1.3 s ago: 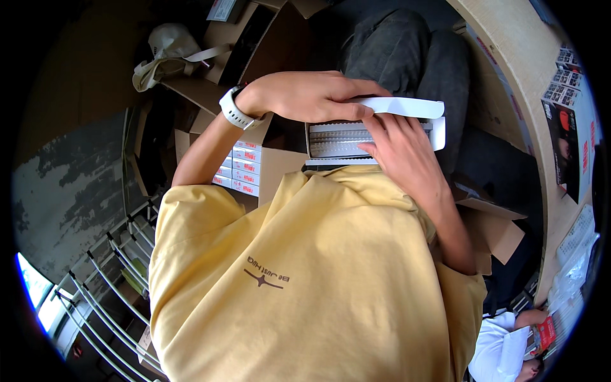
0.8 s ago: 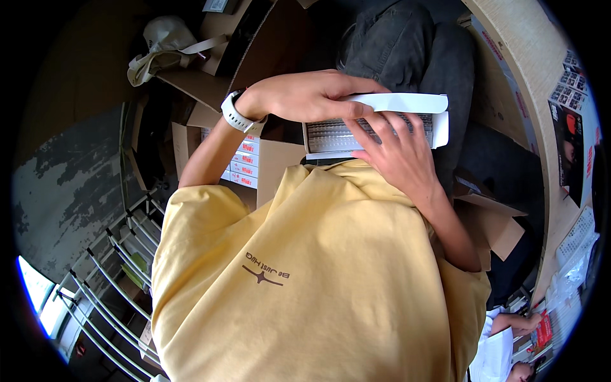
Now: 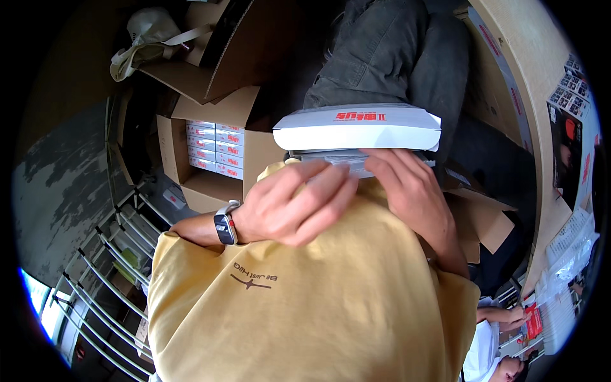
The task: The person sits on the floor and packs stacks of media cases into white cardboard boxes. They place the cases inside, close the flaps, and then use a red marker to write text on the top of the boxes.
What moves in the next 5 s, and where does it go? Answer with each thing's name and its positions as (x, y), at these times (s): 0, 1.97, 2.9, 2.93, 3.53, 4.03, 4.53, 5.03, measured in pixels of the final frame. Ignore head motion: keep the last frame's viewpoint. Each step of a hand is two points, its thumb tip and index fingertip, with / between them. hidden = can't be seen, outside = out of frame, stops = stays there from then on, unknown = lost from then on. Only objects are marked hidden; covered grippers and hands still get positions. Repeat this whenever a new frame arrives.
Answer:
white cardboard box with red logo: (358, 138) (341, 148) (346, 144) (353, 139) (355, 142) (358, 143) (356, 140) (355, 134)
gray flat card pack: hidden (339, 146) (357, 130) (366, 127) (347, 181) (339, 161) hidden hidden
left hand: (327, 181)/(344, 167) (311, 177)/(323, 149) (320, 171)/(332, 150) (321, 171)/(332, 150) (322, 171)/(331, 157) (311, 180)/(321, 164) (314, 182)/(326, 171) (312, 159)/(312, 135)
right hand: (380, 178)/(374, 166) (389, 160)/(361, 144) (393, 141)/(374, 130) (394, 139)/(376, 130) (394, 177)/(377, 170) (385, 170)/(366, 157) (357, 153)/(354, 145) (358, 167)/(347, 129)

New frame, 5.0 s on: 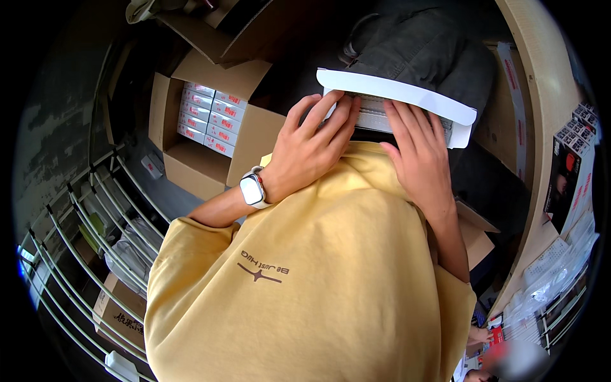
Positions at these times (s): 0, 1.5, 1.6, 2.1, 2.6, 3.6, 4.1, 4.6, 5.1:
white cardboard box with red logo: (394, 111) (456, 100) (452, 103) (453, 110) (453, 113) (446, 101) (440, 103) (445, 105) (459, 100)
left hand: (342, 128)/(351, 101) (422, 98)/(446, 82) (408, 83)/(433, 82) (397, 113)/(418, 93) (407, 102)/(444, 100) (406, 98)/(443, 95) (395, 103)/(435, 99) (398, 112)/(442, 106) (416, 85)/(432, 62)
right hand: (385, 147)/(389, 103) (462, 146)/(476, 124) (464, 144)/(477, 130) (470, 151)/(479, 123) (469, 144)/(470, 124) (451, 129)/(471, 121) (452, 136)/(451, 112) (454, 135)/(454, 112) (464, 139)/(483, 115)

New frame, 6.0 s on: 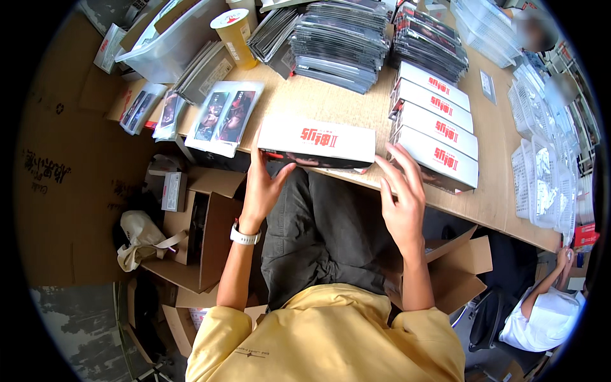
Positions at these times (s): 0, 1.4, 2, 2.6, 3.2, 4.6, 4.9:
white cardboard box with red logo: (317, 145) (355, 157) (379, 127) (331, 165) stops
left hand: (292, 164)/(264, 126) (325, 183)/(305, 145) (375, 155)/(389, 127) (385, 140)/(396, 115) (327, 155)/(342, 127) (320, 172)/(346, 140) (331, 164)/(353, 133)
right hand: (387, 178)/(381, 158) (466, 195)/(479, 171) (498, 205)/(510, 195) (529, 234)/(531, 226) (526, 240)/(525, 228) (517, 244)/(518, 231) (503, 244)/(508, 237)

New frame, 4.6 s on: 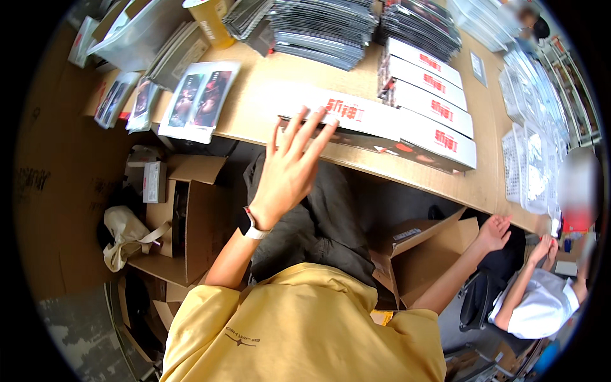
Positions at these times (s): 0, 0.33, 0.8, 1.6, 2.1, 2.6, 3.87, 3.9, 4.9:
red marker with black barrel: hidden (535, 251) (512, 231) (264, 201) (287, 223) (283, 236) (296, 213) (292, 213) (306, 222)
red marker cap: hidden hidden hidden (272, 238) hidden hidden (225, 244) (230, 247) (252, 253)
left hand: (306, 156)/(334, 121) (317, 147)/(343, 113) (293, 151)/(312, 113) (251, 216)/(274, 209) (260, 251)/(268, 221) (250, 262)/(236, 228) (251, 254)/(222, 222) (250, 254)/(227, 226) (265, 256)/(244, 218)
right hand: (510, 229)/(511, 215) (497, 228)/(501, 221) (528, 235)/(525, 222) (277, 244)/(273, 230) (264, 249)/(263, 229) (256, 249)/(255, 237) (269, 229)/(261, 221) (268, 230)/(258, 223) (270, 250)/(257, 262)

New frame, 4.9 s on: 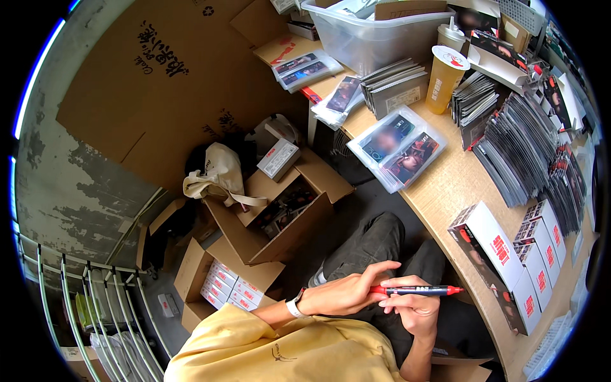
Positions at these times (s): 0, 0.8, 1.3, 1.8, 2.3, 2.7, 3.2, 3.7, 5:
white cardboard box with red logo: (487, 250) (487, 250) (487, 250) (487, 250) (487, 250) (487, 250) (487, 250) (487, 250) (475, 237)
red marker with black barrel: (423, 290) (454, 248) (446, 253) (443, 259) (442, 265) (437, 258) (445, 260) (451, 273) (529, 231)
red marker cap: (378, 290) (406, 247) (400, 253) (396, 259) (392, 266) (396, 291) (401, 283) (430, 310) (543, 268)
picture card in clear sleeve: (296, 63) (296, 63) (294, 65) (286, 59) (284, 67) (295, 64) stops
left hand: (383, 298)/(395, 263) (310, 113)/(310, 100) (295, 82)/(297, 77) (284, 75)/(283, 72) (283, 80)/(279, 70) (292, 73)/(301, 62) (291, 77)/(286, 66) (272, 225)/(272, 215) (451, 252)/(463, 205)
right hand: (392, 296)/(383, 301) (425, 255)/(413, 257) (418, 258)/(407, 260) (416, 264)/(405, 267) (414, 270)/(406, 266) (409, 276)/(407, 263) (419, 275)/(414, 264) (423, 285)/(439, 278) (545, 250)/(534, 227)

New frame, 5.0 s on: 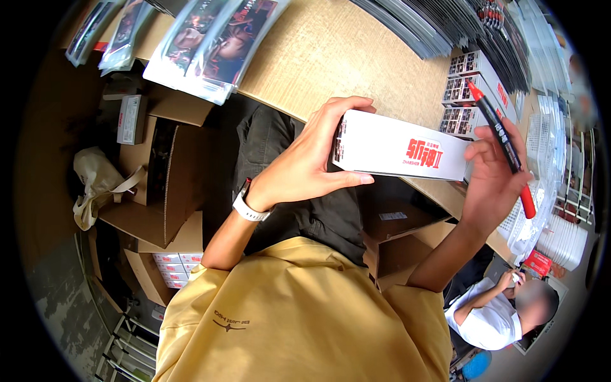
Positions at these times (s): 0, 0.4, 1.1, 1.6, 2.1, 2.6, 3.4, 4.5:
white cardboard box with red logo: (403, 146) (395, 151) (389, 157) (394, 154) (395, 154) (392, 154) (390, 159) (394, 159)
red marker with black barrel: (498, 134) (456, 162) (422, 169) (424, 198) (437, 200) (439, 153) (420, 171) (453, 161)
red marker cap: (527, 202) (510, 215) (488, 209) (480, 236) (494, 231) (501, 194) (491, 193) (519, 186)
left hand: (368, 184)/(367, 103) (365, 189)/(362, 112) (366, 192)/(362, 118) (367, 189)/(364, 116) (368, 190)/(365, 113) (366, 190)/(364, 113) (368, 186)/(364, 114) (367, 191)/(367, 109)
right hand: (532, 181)/(502, 122) (429, 149)/(433, 119) (390, 160)/(395, 137) (388, 189)/(391, 171) (402, 181)/(405, 166) (412, 148)/(412, 120) (387, 163)/(385, 142) (421, 157)/(418, 134)

